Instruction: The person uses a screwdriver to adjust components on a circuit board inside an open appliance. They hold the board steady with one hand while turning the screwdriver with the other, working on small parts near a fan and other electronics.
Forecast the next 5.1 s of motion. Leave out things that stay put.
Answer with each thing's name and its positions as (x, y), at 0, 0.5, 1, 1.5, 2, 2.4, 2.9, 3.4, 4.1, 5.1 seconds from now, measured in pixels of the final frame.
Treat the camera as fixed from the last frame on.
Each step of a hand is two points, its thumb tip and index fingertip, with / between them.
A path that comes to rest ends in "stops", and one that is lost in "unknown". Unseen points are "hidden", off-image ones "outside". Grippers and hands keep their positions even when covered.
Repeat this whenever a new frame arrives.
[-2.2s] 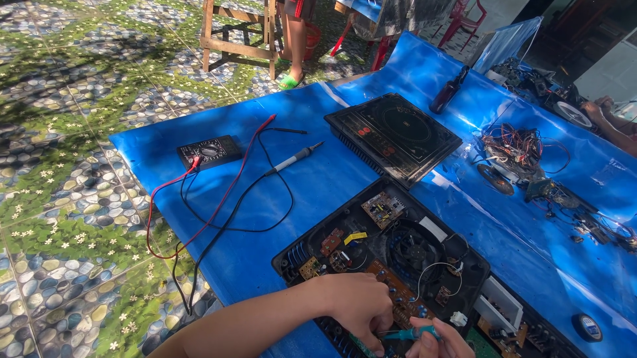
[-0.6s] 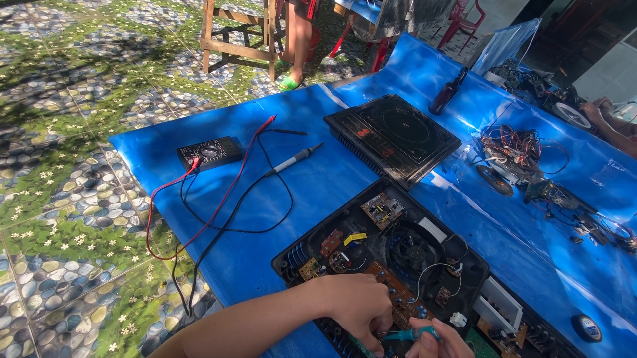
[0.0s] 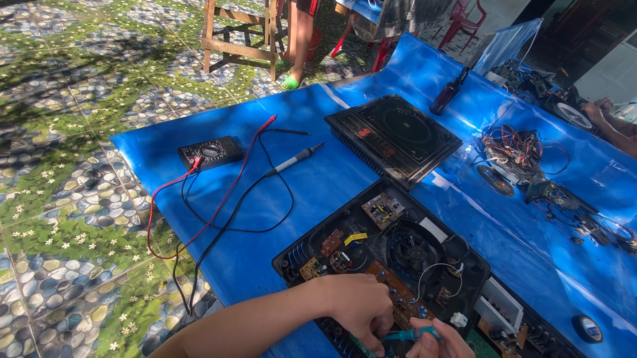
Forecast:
left hand: (383, 353)/(367, 337) (383, 352)/(368, 337) (383, 352)/(367, 336) (383, 352)/(369, 337) (385, 353)/(370, 337) (386, 354)/(367, 333) (378, 353)/(377, 332) (374, 351)/(381, 331) (374, 356)/(380, 336) (371, 352)/(378, 336)
right hand: (425, 346)/(433, 317) (425, 343)/(434, 317) (424, 342)/(433, 316) (424, 341)/(434, 316) (425, 341)/(433, 317) (428, 335)/(433, 321) (414, 331)/(436, 326) (412, 331)/(437, 320) (424, 332)/(438, 319) (425, 332)/(438, 321)

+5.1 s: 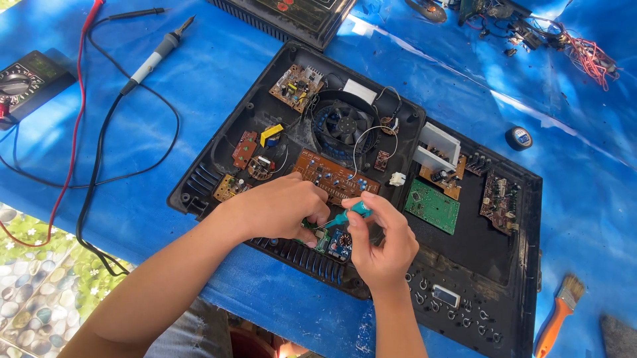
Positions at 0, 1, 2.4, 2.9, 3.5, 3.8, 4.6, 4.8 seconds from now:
teal-handled screwdriver: (345, 216) (346, 218) (346, 227) stops
right hand: (355, 212)/(365, 196) (356, 216)/(370, 200) (351, 216)/(366, 204) (350, 219)/(372, 210) (348, 225)/(371, 217) (355, 220)/(368, 210) (361, 222)/(360, 204) (348, 224)/(368, 210)

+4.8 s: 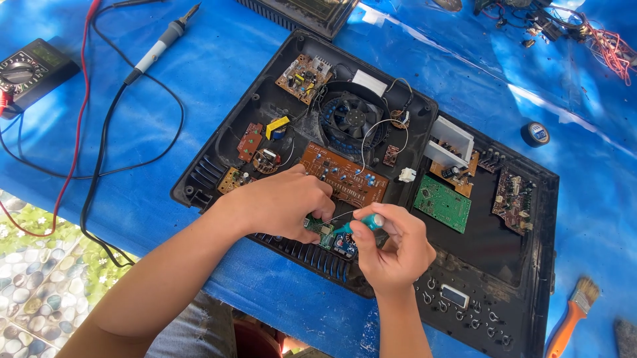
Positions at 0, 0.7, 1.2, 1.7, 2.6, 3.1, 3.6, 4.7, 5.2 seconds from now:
teal-handled screwdriver: (355, 226) (348, 224) (347, 225) (340, 234) (338, 226) (337, 227) (334, 232) (384, 196) (382, 199)
left hand: (315, 241)/(324, 222) (315, 242)/(323, 223) (313, 241)/(323, 222) (316, 244)/(310, 226) (317, 245)/(298, 226) (316, 245)/(298, 227) (316, 250)/(296, 230) (336, 186)/(342, 173) (335, 192)/(330, 188)
right hand: (354, 221)/(375, 207) (361, 219)/(361, 205) (363, 219)/(361, 204) (327, 244)/(355, 224) (343, 226)/(335, 202) (334, 232)/(328, 202) (331, 231)/(325, 209) (393, 202)/(402, 184) (389, 199)/(396, 176)

